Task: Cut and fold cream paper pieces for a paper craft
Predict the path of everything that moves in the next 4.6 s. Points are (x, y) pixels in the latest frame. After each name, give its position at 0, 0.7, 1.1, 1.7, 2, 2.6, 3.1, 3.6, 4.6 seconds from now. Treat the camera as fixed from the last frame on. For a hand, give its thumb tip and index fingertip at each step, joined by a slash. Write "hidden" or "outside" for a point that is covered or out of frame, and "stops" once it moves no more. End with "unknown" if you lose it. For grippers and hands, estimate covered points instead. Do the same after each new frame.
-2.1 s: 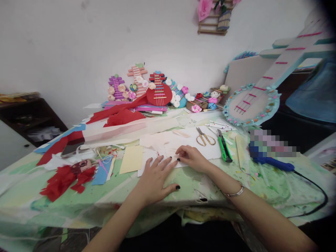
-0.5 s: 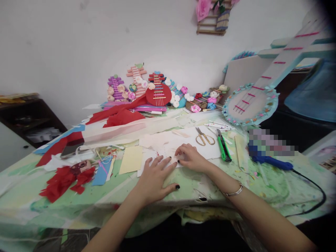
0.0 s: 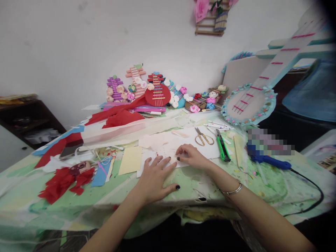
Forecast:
left hand: (177, 186)/(177, 163) (171, 191)/(173, 169) (172, 190)/(173, 164) (168, 192)/(173, 165) (166, 187)/(173, 165) (158, 169)/(164, 156) (174, 167)/(172, 168) (172, 163)/(175, 161) (168, 164)/(170, 165)
right hand: (180, 158)/(177, 156) (180, 159)/(178, 158) (182, 160)/(178, 161) (178, 174)/(172, 169) (178, 174)/(172, 169) (180, 174)/(174, 171) (185, 165)/(181, 163) (178, 162)/(177, 164) (186, 160)/(182, 160)

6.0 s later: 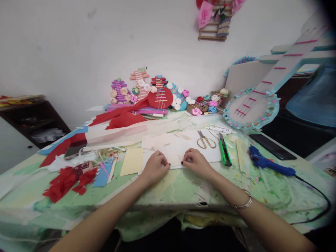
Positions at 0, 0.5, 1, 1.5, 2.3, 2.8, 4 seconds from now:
left hand: (167, 164)/(166, 167) (167, 164)/(166, 167) (166, 164)/(169, 163) (171, 168)/(173, 171) (175, 178)/(178, 164) (174, 179)/(177, 166) (171, 175)/(166, 167)
right hand: (185, 162)/(184, 164) (184, 162)/(184, 164) (185, 163)/(182, 161) (185, 164)/(180, 167) (183, 170)/(179, 166) (182, 171)/(179, 166) (185, 170)/(184, 170)

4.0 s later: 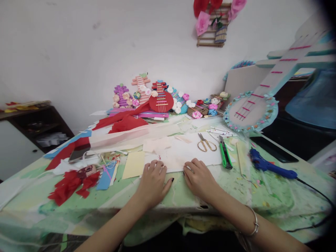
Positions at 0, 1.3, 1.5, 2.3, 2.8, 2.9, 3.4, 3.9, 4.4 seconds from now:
thin cream paper piece: (175, 165) (177, 158) (177, 158) (182, 159) (193, 156) (185, 159) (180, 161) (179, 160) (177, 160)
left hand: (172, 178)/(167, 170) (173, 165)/(174, 161) (169, 161)/(171, 163) (171, 165)/(177, 165) (169, 161)/(170, 145) (172, 165)/(171, 145) (170, 165)/(177, 163) (170, 161)/(172, 162) (168, 162)/(170, 161)
right hand: (186, 173)/(185, 173) (184, 157)/(183, 159) (184, 156)/(184, 158) (184, 155)/(187, 157) (188, 153)/(186, 153) (186, 155)/(187, 157) (184, 158)/(182, 154) (189, 162)/(185, 154) (186, 160)/(184, 161)

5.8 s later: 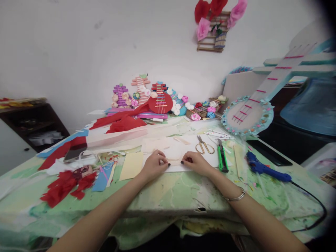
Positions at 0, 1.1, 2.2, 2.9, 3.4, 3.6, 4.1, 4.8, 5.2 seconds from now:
left hand: (168, 164)/(167, 166) (168, 162)/(166, 165) (167, 164)/(165, 165) (166, 164)/(165, 165) (168, 161)/(166, 165) (167, 162)/(165, 165) (169, 164)/(172, 166) (170, 169)/(175, 168) (169, 170)/(173, 169)
right hand: (184, 162)/(183, 164) (184, 163)/(184, 163) (184, 163)/(183, 164) (183, 163)/(184, 165) (183, 163)/(183, 165) (183, 163)/(183, 165) (184, 163)/(183, 163) (180, 165)/(176, 168) (180, 167)/(179, 169)

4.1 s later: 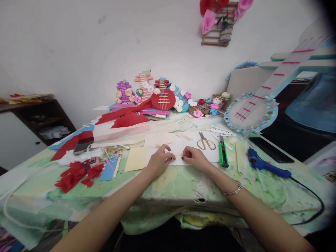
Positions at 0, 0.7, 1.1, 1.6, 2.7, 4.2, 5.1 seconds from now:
thin cream paper piece: (177, 156) (177, 157) (177, 157) (177, 158) (177, 154) (178, 153) (175, 148)
left hand: (171, 158)/(174, 160) (172, 163)/(176, 162) (171, 163)/(175, 163) (169, 164)/(169, 167) (172, 155)/(170, 152) (174, 156)/(173, 151) (172, 149)/(169, 144)
right hand: (185, 158)/(184, 157) (182, 159)/(178, 162) (181, 161)/(181, 163) (185, 160)/(185, 164) (183, 156)/(182, 153) (185, 151)/(180, 149) (182, 151)/(181, 147)

